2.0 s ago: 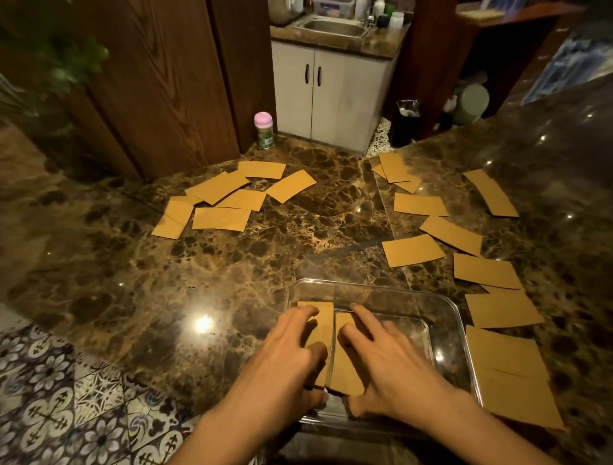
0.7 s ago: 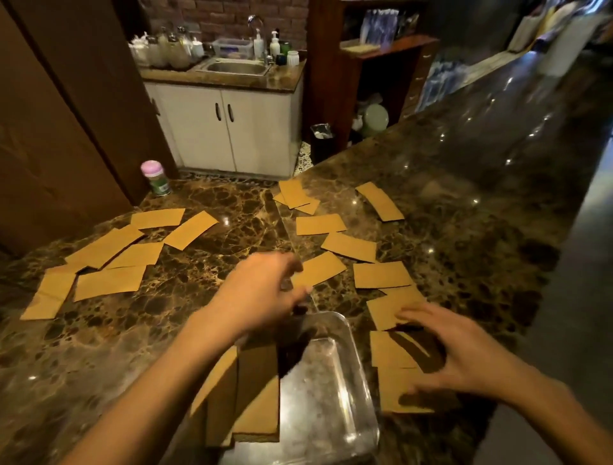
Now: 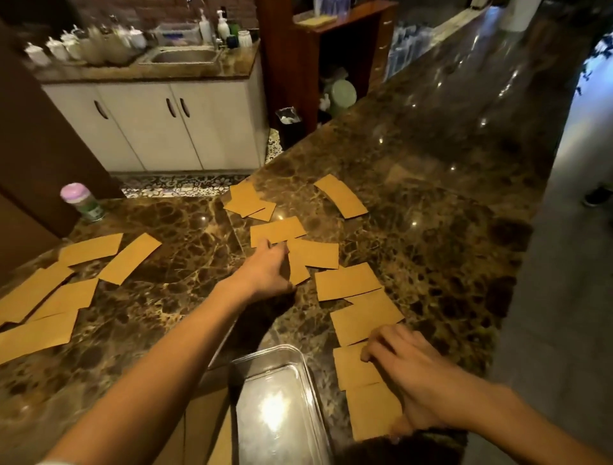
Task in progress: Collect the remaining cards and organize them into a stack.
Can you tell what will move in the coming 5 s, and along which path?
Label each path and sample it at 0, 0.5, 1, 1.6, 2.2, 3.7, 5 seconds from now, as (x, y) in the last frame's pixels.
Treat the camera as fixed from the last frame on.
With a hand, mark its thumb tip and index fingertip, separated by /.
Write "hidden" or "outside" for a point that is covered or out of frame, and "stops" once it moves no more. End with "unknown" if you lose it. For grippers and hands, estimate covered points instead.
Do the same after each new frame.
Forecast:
stack of brown cardboard cards: (370, 391) (378, 395) (377, 419) (367, 302) (274, 260) (100, 365) (81, 383)
left hand: (297, 291)/(286, 251) (318, 270)/(315, 234) (366, 321)/(361, 259) (360, 298)/(333, 261) (252, 245)/(258, 234) (119, 371)/(137, 323) (119, 415)/(125, 343)
right hand: (384, 434)/(356, 348) (367, 405)/(353, 338) (395, 450)/(366, 376) (366, 307)/(368, 301) (273, 266)/(266, 265) (150, 359)/(148, 319) (155, 418)/(176, 366)

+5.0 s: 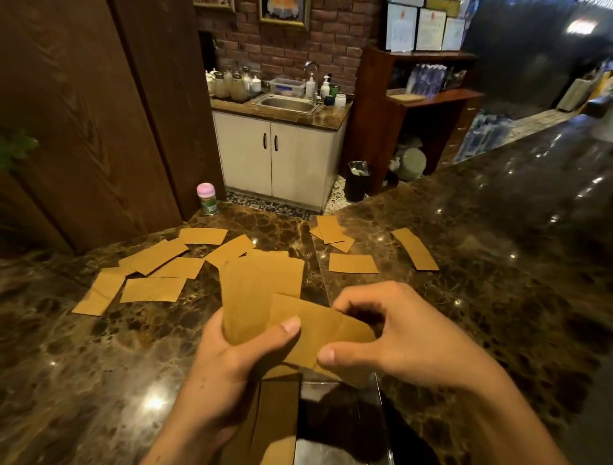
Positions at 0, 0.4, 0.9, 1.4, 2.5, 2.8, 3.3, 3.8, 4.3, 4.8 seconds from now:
stack of brown cardboard cards: (278, 312) (293, 301) (305, 286) (272, 301) (296, 301) (288, 305) (311, 301) (297, 291) (297, 297) (298, 301)
left hand: (304, 339)/(289, 299) (286, 303)/(277, 279) (282, 294)/(299, 292) (282, 314)/(271, 282) (282, 309)/(274, 283) (286, 310)/(280, 279) (299, 292)/(301, 296) (282, 306)/(269, 287) (275, 302)/(263, 277) (297, 304)/(288, 287)
right hand: (313, 355)/(320, 328) (328, 301)/(327, 267) (338, 284)/(334, 262) (352, 351)/(323, 329) (336, 286)/(316, 267) (319, 297)/(305, 275) (323, 280)/(313, 265) (341, 267)/(337, 252) (345, 275)/(330, 254) (327, 287)/(312, 265)

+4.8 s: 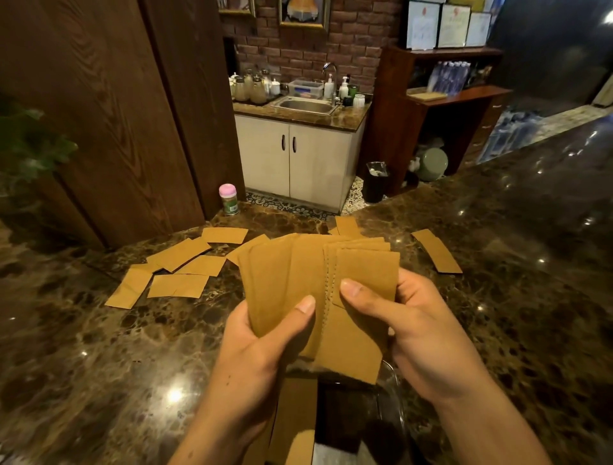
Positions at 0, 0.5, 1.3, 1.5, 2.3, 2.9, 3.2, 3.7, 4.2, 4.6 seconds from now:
stack of brown cardboard cards: (321, 299) (341, 293) (325, 315) (330, 301) (336, 299) (327, 286) (318, 303) (338, 302) (329, 288) (333, 290)
left hand: (321, 303)/(311, 285) (333, 319)/(333, 296) (315, 316)/(310, 313) (274, 281)/(309, 290) (305, 283)/(315, 290) (298, 303)/(304, 284) (306, 298)/(296, 289) (271, 281)/(281, 267) (290, 285)/(298, 278) (305, 291)/(324, 287)
right hand: (350, 286)/(335, 265) (351, 273)/(335, 259) (346, 325)/(335, 317) (347, 293)/(336, 275) (350, 274)/(340, 262) (355, 268)/(340, 249) (336, 303)/(323, 274) (366, 285)/(344, 264) (357, 272)/(348, 251) (341, 273)/(330, 255)

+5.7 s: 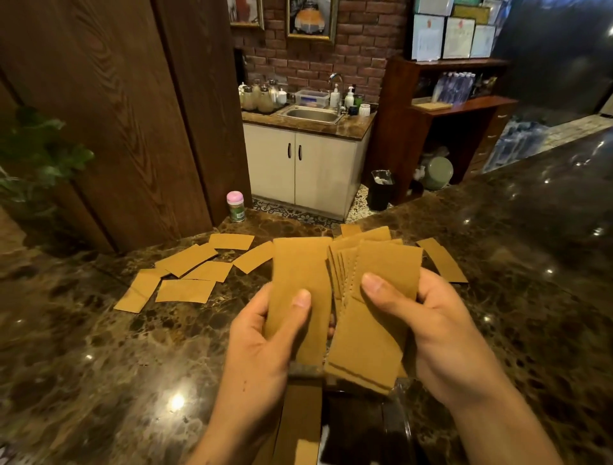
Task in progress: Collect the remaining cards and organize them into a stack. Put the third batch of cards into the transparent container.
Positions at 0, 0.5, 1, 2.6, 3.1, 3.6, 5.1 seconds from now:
stack of brown cardboard cards: (350, 307) (347, 327) (359, 307) hidden hidden (329, 421) (335, 432)
left hand: (307, 296)/(314, 278) (313, 288)/(344, 282) (296, 278)/(367, 308) unknown
right hand: (369, 285)/(350, 264) (341, 297)/(324, 285) (356, 281)/(344, 275) unknown

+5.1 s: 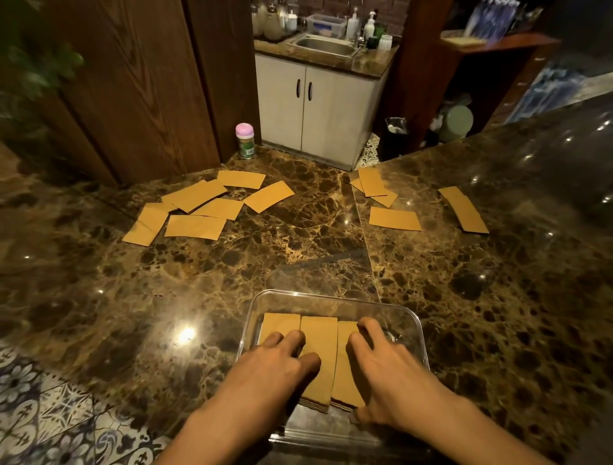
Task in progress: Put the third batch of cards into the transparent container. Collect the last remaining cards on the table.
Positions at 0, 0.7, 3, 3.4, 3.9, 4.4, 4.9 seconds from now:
stack of brown cardboard cards: (351, 364) (353, 365) hidden hidden hidden hidden (350, 334)
bunch of brown cardboard cards: (374, 185) (374, 185) (345, 173) (305, 182) (247, 196) (180, 213) (194, 212)
left hand: (292, 384)/(316, 357) (313, 406)/(315, 358) (231, 153)/(218, 132) unknown
right hand: (353, 415)/(350, 339) (346, 420)/(345, 344) (343, 192)/(359, 167) unknown

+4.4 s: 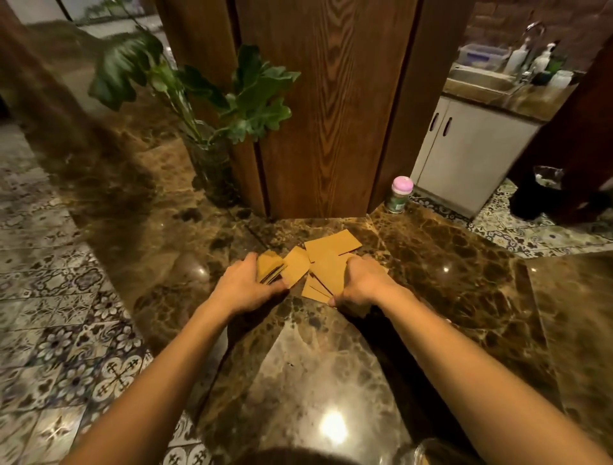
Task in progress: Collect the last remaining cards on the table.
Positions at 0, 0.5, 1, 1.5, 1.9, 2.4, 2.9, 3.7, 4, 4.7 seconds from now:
bunch of brown cardboard cards: (329, 275) (371, 311) (564, 428) outside outside outside outside outside outside outside
left hand: (291, 280)/(259, 262) (352, 281)/(363, 266) (521, 319)/(551, 302) outside/(599, 342) outside/(612, 414) outside outside outside outside outside
right hand: (325, 303)/(347, 288) (374, 305)/(362, 295) outside/(541, 431) outside outside outside outside outside outside outside

